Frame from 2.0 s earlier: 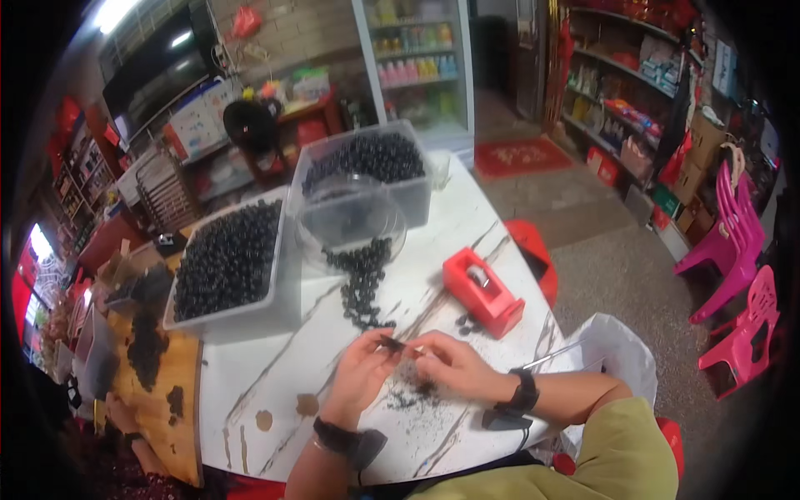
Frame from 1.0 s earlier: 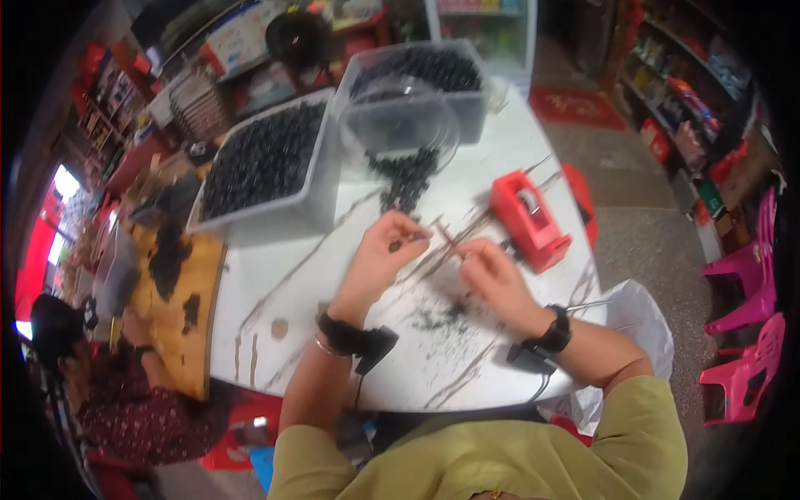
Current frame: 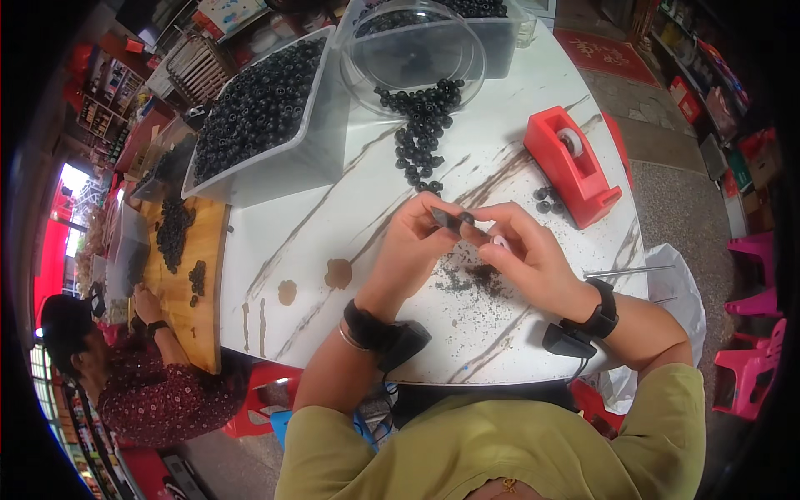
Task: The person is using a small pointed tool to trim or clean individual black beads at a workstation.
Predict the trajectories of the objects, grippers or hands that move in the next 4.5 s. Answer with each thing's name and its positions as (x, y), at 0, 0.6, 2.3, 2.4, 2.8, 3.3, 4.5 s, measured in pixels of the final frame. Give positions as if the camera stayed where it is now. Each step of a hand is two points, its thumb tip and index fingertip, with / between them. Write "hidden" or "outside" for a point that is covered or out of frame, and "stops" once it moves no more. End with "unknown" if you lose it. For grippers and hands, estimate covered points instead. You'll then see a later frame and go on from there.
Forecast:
small red-bladed knife: (468, 230) (469, 225) (472, 215) (472, 214) (472, 211) (469, 218) (467, 231)
black bead: hidden hidden (426, 203) (433, 199) (452, 208) (463, 212) (468, 222)
left hand: (457, 233)/(457, 214) (459, 236)/(460, 220) (432, 212)/(422, 201) (434, 206)/(431, 197) (446, 213)/(454, 197) (459, 228)/(459, 212) (462, 234)/(455, 219)
right hand: (489, 253)/(478, 220) (492, 249)/(480, 226) (491, 234)/(479, 225) unknown

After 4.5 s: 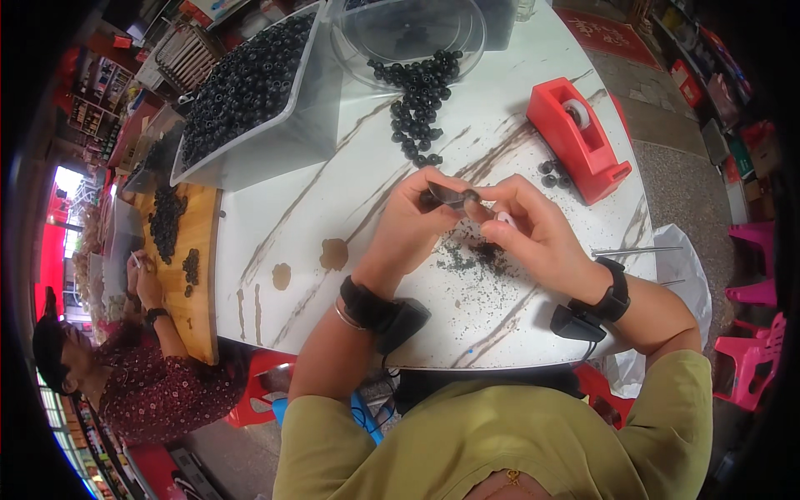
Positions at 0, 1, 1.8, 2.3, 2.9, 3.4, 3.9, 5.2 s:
small red-bladed knife: (469, 205) (469, 207) (488, 167) (484, 170) (480, 177) (474, 186) (473, 201) (478, 191)
black bead: (470, 196) (472, 196) (439, 176) hidden hidden hidden hidden hidden
black bead: hidden hidden hidden (436, 160) (456, 172) (462, 190) stops
left hand: (464, 209)/(456, 193) (462, 213)/(457, 194) (434, 170)/(448, 167) (437, 164)/(430, 158) (447, 166)/(458, 171) (455, 193)/(461, 182) (460, 205)/(460, 192) (452, 205)/(454, 188)
right hand: (492, 229)/(481, 204) (494, 228)/(483, 204) (507, 200)/(494, 182) (508, 196)/(494, 182) (505, 202)/(486, 173) (499, 210)/(481, 177) (494, 225)/(482, 194) (499, 212)/(485, 190)

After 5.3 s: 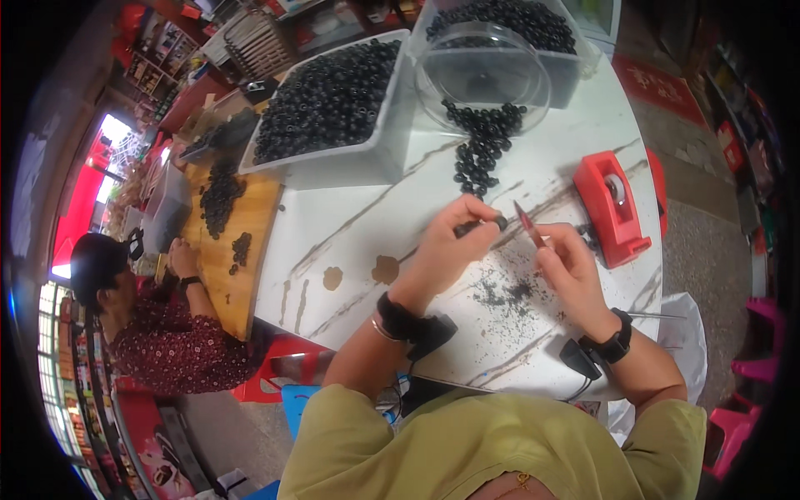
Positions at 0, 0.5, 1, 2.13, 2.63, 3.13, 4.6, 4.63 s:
small red-bladed knife: (531, 229) (522, 232) (531, 228) (522, 228) (512, 248) (509, 252) (521, 232) (521, 232)
left hand: (487, 229)/(489, 217) (292, 65)/(285, 61) (389, 61)/(397, 56) (501, 234)/(512, 222) (502, 250)/(510, 232) (503, 256)/(509, 238) (483, 200)/(481, 184) (484, 203)/(481, 187)
right hand: (541, 253)/(534, 234) (535, 253)/(526, 241) (541, 249)/(532, 239) (536, 248)/(525, 235) (527, 271)/(522, 243) (527, 276)/(521, 254) (533, 257)/(530, 246) (533, 257)/(530, 246)

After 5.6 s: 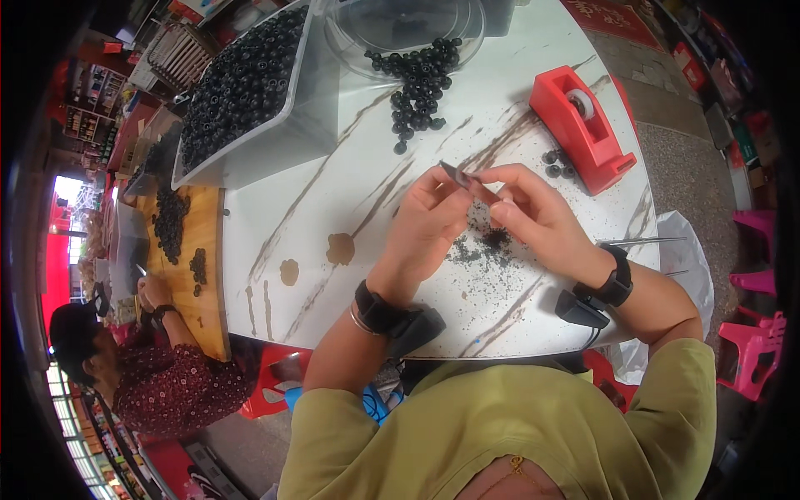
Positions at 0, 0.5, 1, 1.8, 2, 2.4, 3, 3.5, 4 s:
black bead: (464, 180) (475, 188) (472, 192) (461, 180) (389, 173) hidden hidden hidden hidden
black bead: hidden hidden hidden hidden hidden (402, 145) (465, 188) (468, 199) (472, 186)
left hand: (465, 192)/(466, 176) (468, 200)/(466, 189) (465, 211)/(467, 187) (450, 179)/(452, 171) (384, 137)/(393, 147) (409, 155)/(390, 147) (476, 201)/(480, 188) (482, 204)/(487, 189) (466, 198)/(464, 179)
right hand: (499, 206)/(483, 179) (500, 219)/(487, 192) (498, 226)/(482, 195) (503, 210)/(490, 190) (506, 200)/(493, 185) (502, 202)/(489, 189) (500, 211)/(473, 177) (497, 218)/(473, 191) (501, 207)/(484, 178)

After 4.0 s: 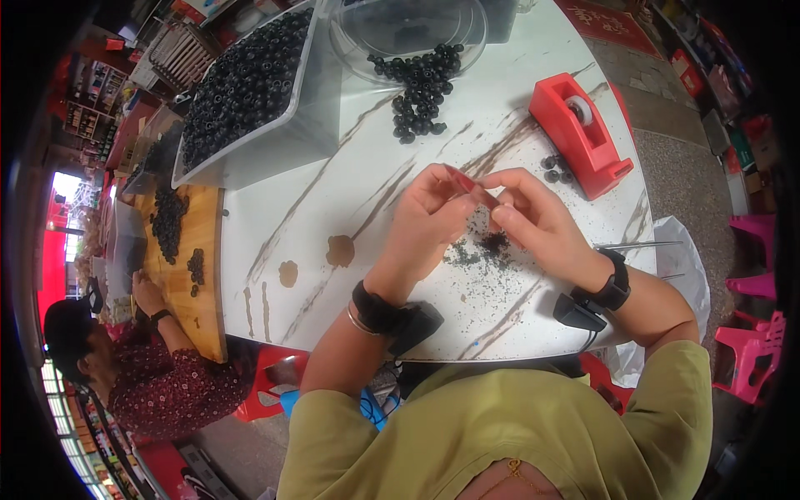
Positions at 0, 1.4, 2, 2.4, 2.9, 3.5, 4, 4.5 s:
small red-bladed knife: (475, 189) (484, 189) (484, 179) (484, 179) (483, 178) (483, 178) (482, 173) (490, 170)
black bead: (472, 190) (470, 194) (270, 98) hidden hidden hidden hidden hidden
left hand: (467, 201)/(465, 182) (457, 203)/(453, 188) (265, 97)/(260, 93) (266, 65)/(264, 71) (240, 62)/(258, 44) (240, 57)/(239, 47) (414, 146)/(415, 129) (427, 139)/(434, 130)
right hand: (501, 211)/(485, 182) (505, 212)/(491, 189) (510, 201)/(495, 188) (507, 203)/(493, 192) (506, 203)/(493, 193) (507, 200)/(494, 192) (508, 198)/(493, 190) (511, 195)/(496, 186)

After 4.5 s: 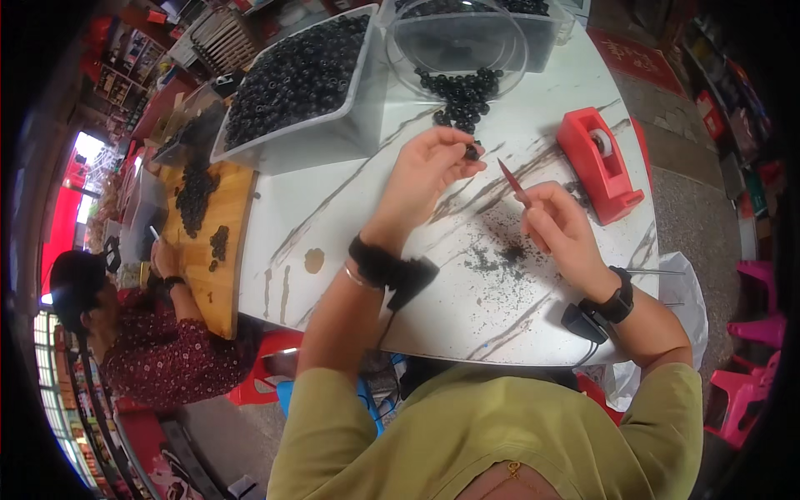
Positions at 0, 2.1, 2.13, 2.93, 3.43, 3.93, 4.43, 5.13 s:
small red-bladed knife: (516, 186) (504, 208) (505, 203) (517, 190) (517, 189) (501, 209) (504, 207) (527, 175)
black bead: (471, 152) (499, 201) (493, 196) hidden hidden hidden hidden hidden
black bead: hidden hidden hidden (472, 145) (498, 183) (502, 199) (504, 203) (465, 180)
left hand: (463, 153)/(469, 145) (489, 216)/(493, 197) (489, 213)/(493, 194) (477, 159)/(473, 157) (492, 194)/(494, 177) (494, 211)/(490, 201) (495, 215)/(490, 201) (457, 149)/(469, 159)
right hand: (533, 210)/(520, 202) (520, 236)/(511, 207) (520, 233)/(512, 205) (531, 214)/(521, 199) (532, 213)/(522, 194) (521, 234)/(512, 200) (522, 233)/(513, 206) (542, 200)/(533, 183)

